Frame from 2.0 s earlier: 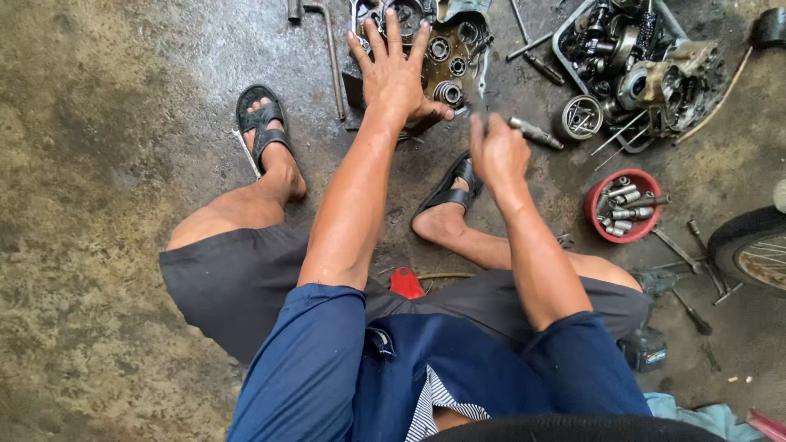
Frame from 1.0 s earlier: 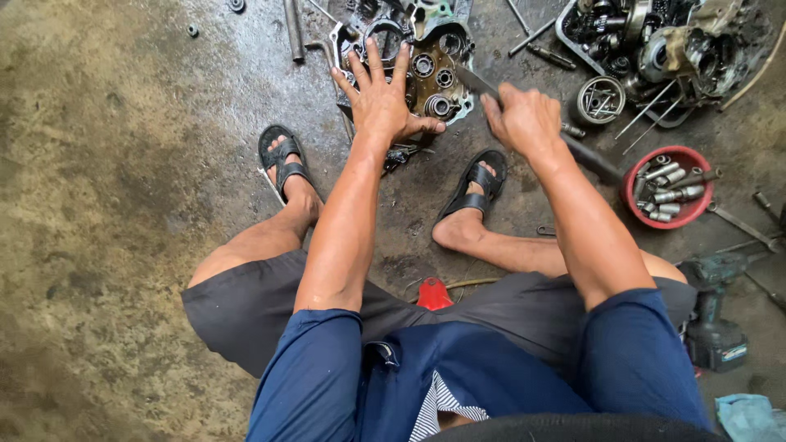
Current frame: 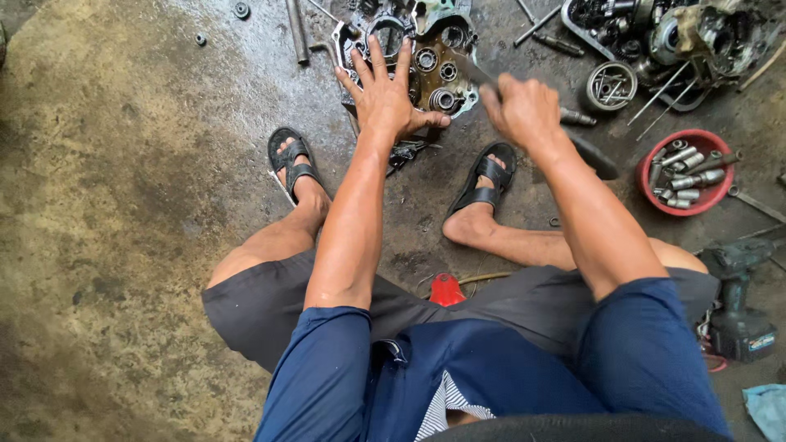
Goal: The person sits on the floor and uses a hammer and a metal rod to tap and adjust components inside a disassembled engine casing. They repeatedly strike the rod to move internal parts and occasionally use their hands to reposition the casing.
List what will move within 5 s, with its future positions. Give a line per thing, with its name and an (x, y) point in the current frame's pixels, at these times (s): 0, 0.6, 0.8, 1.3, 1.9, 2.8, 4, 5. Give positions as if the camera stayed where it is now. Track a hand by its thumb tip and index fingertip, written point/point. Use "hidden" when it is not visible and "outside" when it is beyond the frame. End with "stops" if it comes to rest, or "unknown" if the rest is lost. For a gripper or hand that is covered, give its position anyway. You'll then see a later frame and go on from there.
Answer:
long knife with dark handle: (531, 115) (497, 134) (497, 128) (500, 126) (498, 129) (534, 125) (511, 121) (499, 151)
right hand: (482, 90)/(504, 110) (471, 111)/(490, 122) (475, 103)/(493, 119) (478, 100)/(496, 116) (478, 103)/(490, 124) (481, 109)/(501, 120) (485, 93)/(501, 111) (462, 127)/(477, 150)

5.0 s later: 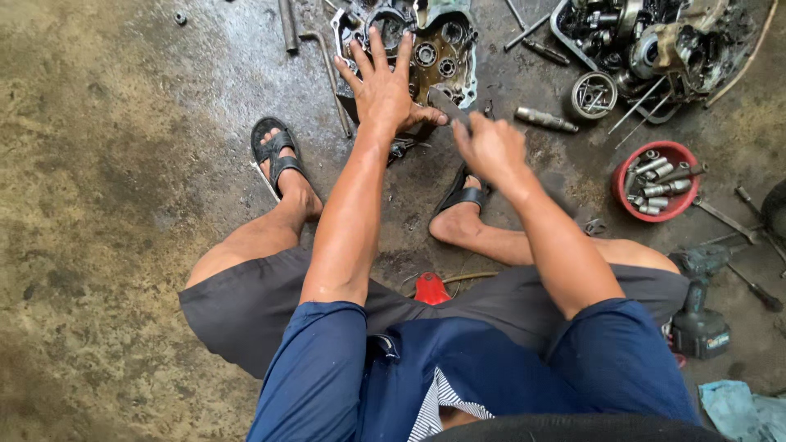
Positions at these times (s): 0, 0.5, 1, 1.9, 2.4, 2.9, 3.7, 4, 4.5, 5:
long knife with dark handle: (495, 151) (533, 80) (534, 76) (533, 95) (540, 99) (539, 96) (523, 118) (503, 127) (498, 126) (542, 159)
right hand: (459, 126)/(473, 149) (485, 58)/(508, 72) (483, 62)/(506, 68) (480, 82)/(507, 88) (484, 89)/(513, 96) (485, 83)/(512, 91) (485, 97)/(497, 115) (478, 104)/(492, 116) (475, 99)/(487, 116) (514, 142)/(517, 144)

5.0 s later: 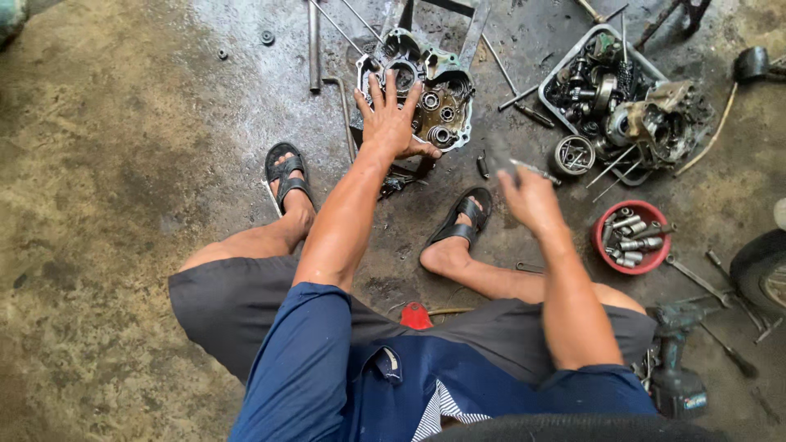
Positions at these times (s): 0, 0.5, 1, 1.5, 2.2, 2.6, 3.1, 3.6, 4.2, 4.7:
long knife with dark handle: (526, 196) (616, 173) (540, 129) (545, 106) (529, 102) (529, 132) (502, 117) (505, 116) (534, 139) (542, 158)
open engine casing half with bearings: (415, 95) (415, 97) (415, 105) stops
left hand: (440, 163)/(419, 86) (367, 26)/(329, 30) (372, 27)/(307, 9) (380, 20)/outside (381, 18)/outside (382, 18)/outside (384, 16)/outside (384, 16)/outside (384, 19)/outside (384, 18)/outside
right hand: (501, 178)/(505, 182) (580, 149)/(590, 161) (486, 125)/(501, 103) (509, 90)/(523, 94) (495, 87)/(503, 96) (497, 118)/(513, 125) (472, 131)/(482, 114) (474, 136)/(477, 121) (493, 125)/(516, 122) (491, 144)/(503, 133)

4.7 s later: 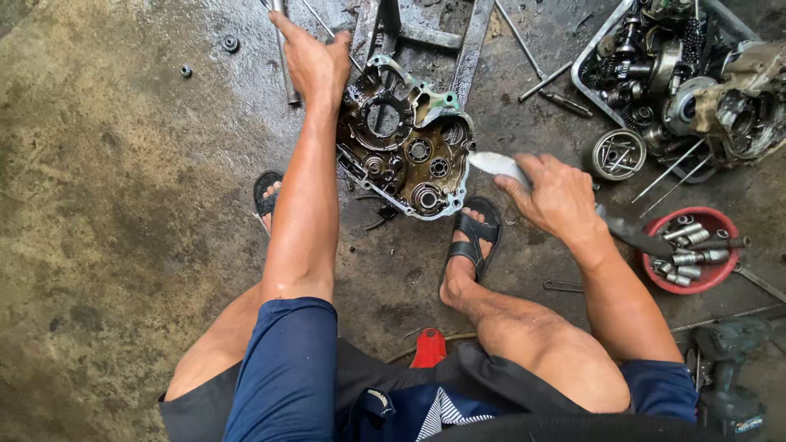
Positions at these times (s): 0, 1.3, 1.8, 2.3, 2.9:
long knife with dark handle: (567, 203) (581, 171) (565, 169) (559, 174) (551, 199)
open engine casing half with bearings: (403, 140) (403, 162) stops
left hand: (350, 28)/(258, 11) (392, 38)/outside (384, 38)/(375, 52) (378, 48)/(383, 52) (380, 45)/(379, 46)
right hand: (500, 187)/(517, 165) (526, 160)/(502, 129) (479, 167)/(506, 164) (484, 172)/(509, 171) (488, 183)/(515, 187)

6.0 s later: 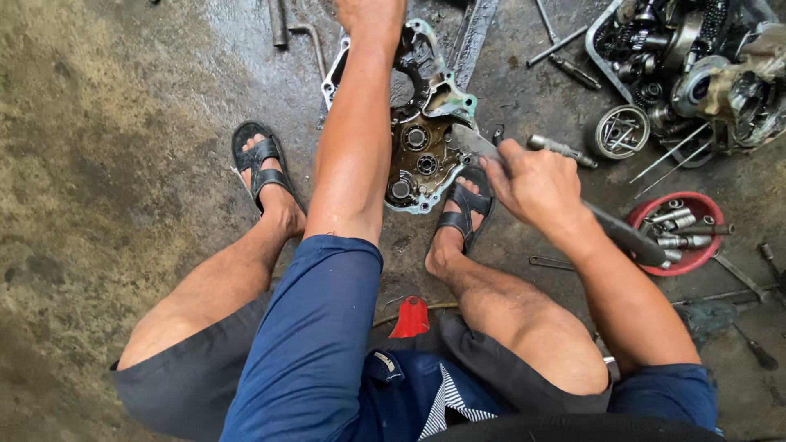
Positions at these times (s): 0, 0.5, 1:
long knife with dark handle: (555, 194) (590, 148) (552, 101)
right hand: (487, 170)/(508, 170) (494, 148)/(519, 153) (451, 165)/(484, 156)

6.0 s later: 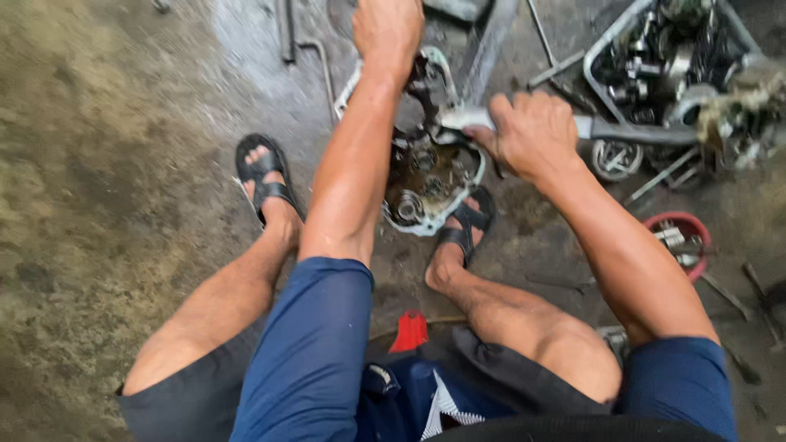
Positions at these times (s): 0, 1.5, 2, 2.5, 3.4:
long knife with dark handle: (567, 126) (573, 192) (575, 168) (569, 169) (568, 146)
right hand: (472, 143)/(515, 130) (494, 180)/(524, 168) (480, 168)/(518, 155) (476, 170)/(512, 162) (472, 158)/(510, 150)

